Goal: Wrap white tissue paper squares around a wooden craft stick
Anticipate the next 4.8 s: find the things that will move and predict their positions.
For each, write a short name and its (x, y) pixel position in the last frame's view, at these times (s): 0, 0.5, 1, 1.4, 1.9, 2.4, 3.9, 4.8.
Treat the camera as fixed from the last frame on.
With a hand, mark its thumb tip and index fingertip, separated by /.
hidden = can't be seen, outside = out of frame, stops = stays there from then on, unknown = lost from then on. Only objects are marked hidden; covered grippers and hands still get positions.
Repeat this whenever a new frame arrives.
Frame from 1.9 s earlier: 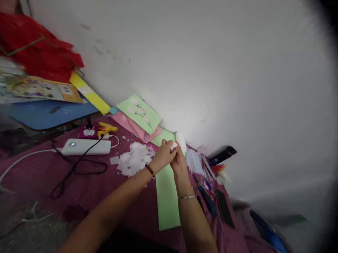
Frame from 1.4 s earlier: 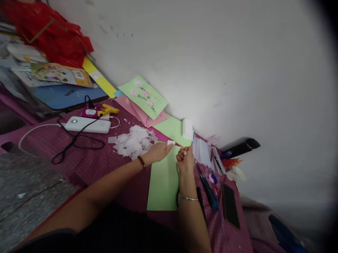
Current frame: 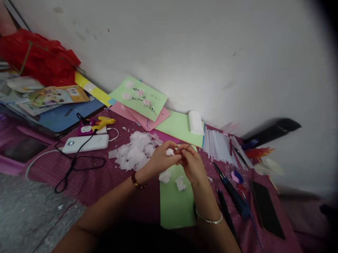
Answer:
white tissue paper sheet: (171, 152) (174, 184) (162, 147) (165, 155) (165, 153) (163, 158) (170, 163) (157, 174)
black-handled scissors: (203, 200) (203, 200) (198, 187) (189, 145) (185, 141) stops
left hand: (180, 155)/(178, 149) (175, 185)/(176, 163) (167, 149)/(164, 150) (167, 153)/(163, 153) (163, 153)/(162, 149) (165, 151)/(160, 151) (165, 155)/(164, 147) (142, 157)/(151, 159)
right hand: (180, 150)/(179, 148) (178, 183)/(179, 181) (204, 208)/(203, 192) (193, 158)/(193, 148) (167, 152)/(167, 152) (163, 157)/(163, 150) (177, 154)/(177, 155) (164, 169)/(166, 163)

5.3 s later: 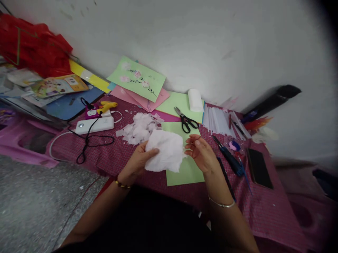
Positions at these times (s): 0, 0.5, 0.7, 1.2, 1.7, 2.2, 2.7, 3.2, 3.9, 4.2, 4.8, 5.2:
white tissue paper sheet: (165, 150) (158, 156) (154, 150) (152, 146) (181, 145) (178, 147) (177, 142) (177, 145) (174, 147) (172, 140) (173, 151) (171, 142)
left hand: (160, 151)/(160, 144) (152, 150)/(155, 150) (143, 144)/(146, 143) (142, 140)/(147, 139) (182, 159)/(182, 159) (180, 146)/(177, 143) (182, 145)/(180, 145) (180, 149)/(179, 147) (175, 148)/(176, 147) (176, 150)/(180, 151) (174, 151)/(174, 152) (172, 152)/(172, 156)
right hand: (196, 141)/(193, 137) (170, 153)/(164, 146) (188, 145)/(192, 145) (169, 152)/(172, 155) (182, 145)/(185, 145) (182, 146)/(184, 146) (180, 148)/(180, 148) (182, 145)/(181, 147) (179, 147)/(179, 148) (181, 147)/(181, 150) (176, 151)/(178, 153) (177, 150)/(177, 151)

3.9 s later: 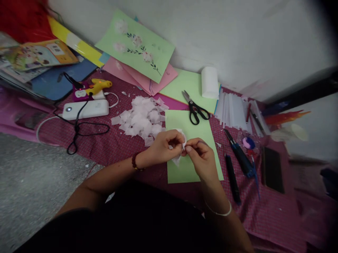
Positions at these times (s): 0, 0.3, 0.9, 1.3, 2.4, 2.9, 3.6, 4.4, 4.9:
white tissue paper sheet: (180, 145) (178, 136) (177, 150) (176, 139) (153, 144) (152, 145) (148, 150) stops
left hand: (181, 146)/(182, 146) (181, 149)/(187, 152) (179, 149)/(179, 151) (177, 152)/(176, 157) (162, 166)/(155, 171) (155, 158)/(149, 160) (164, 173)/(160, 178) (158, 172)/(153, 178) (157, 172)/(155, 175)
right hand: (186, 146)/(186, 147) (188, 146)/(188, 150) (182, 149)/(184, 153) (184, 150)/(183, 151) (164, 166)/(164, 155) (157, 168)/(160, 171) (161, 167)/(161, 172) (158, 171)/(160, 173) (159, 170)/(162, 170)

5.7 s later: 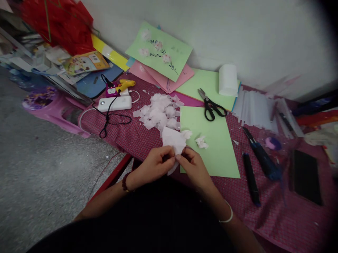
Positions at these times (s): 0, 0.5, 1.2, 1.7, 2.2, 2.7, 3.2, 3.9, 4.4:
white tissue paper sheet: (174, 143) (179, 150) (180, 156) (181, 158) (178, 161) (179, 161) (182, 150) (185, 144) (192, 150)
left hand: (176, 158)/(173, 164) (175, 159)/(179, 145) (176, 152)/(177, 155) (176, 159)/(175, 157) (174, 150)/(178, 146) (172, 154)/(175, 152) (174, 140)/(170, 151) (174, 139)/(175, 149) (179, 158)/(198, 154)
right hand: (176, 156)/(176, 157) (181, 159)/(182, 163) (187, 157)/(189, 163) (184, 153)/(186, 159) (188, 154)/(188, 159) (189, 149)/(188, 154) (195, 145)/(197, 151) (186, 150)/(187, 143) (188, 146)/(188, 140)

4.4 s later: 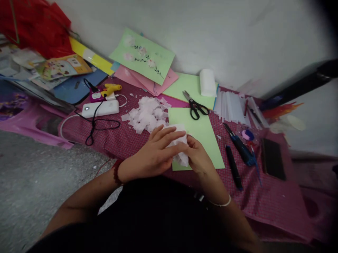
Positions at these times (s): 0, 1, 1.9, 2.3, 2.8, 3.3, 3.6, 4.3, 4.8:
white tissue paper sheet: (181, 146) (189, 139) (184, 141) (183, 135) (185, 135) (185, 136) (182, 146) (183, 144) (184, 144)
left hand: (170, 155)/(186, 149) (189, 122)/(184, 125) (182, 119)/(178, 122) (175, 117)/(176, 118) (184, 154)/(190, 153) (171, 137)/(180, 148) (180, 135)/(180, 133) (182, 141)/(178, 138) (176, 135)/(175, 134)
right hand: (177, 143)/(176, 138) (193, 125)/(193, 127) (184, 128)/(186, 124) (187, 125)/(189, 125) (189, 129)/(192, 128) (197, 135)/(204, 133) (215, 147)/(213, 132) (185, 145)/(186, 141) (189, 139)/(190, 140)

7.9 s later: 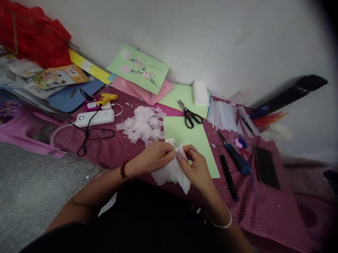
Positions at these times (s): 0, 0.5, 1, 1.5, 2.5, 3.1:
white tissue paper sheet: (173, 171) (175, 173) (177, 170) (178, 168) (177, 153) (183, 160)
left hand: (174, 151)/(165, 158) (176, 154)/(172, 157) (177, 151)/(174, 156) (183, 153)/(176, 160) (166, 156)/(170, 148) (180, 157)/(171, 163)
right hand: (180, 155)/(179, 157) (181, 155)/(179, 159) (183, 151)/(185, 156) (188, 152)/(188, 156) (188, 152)/(188, 154) (190, 168)/(186, 157)

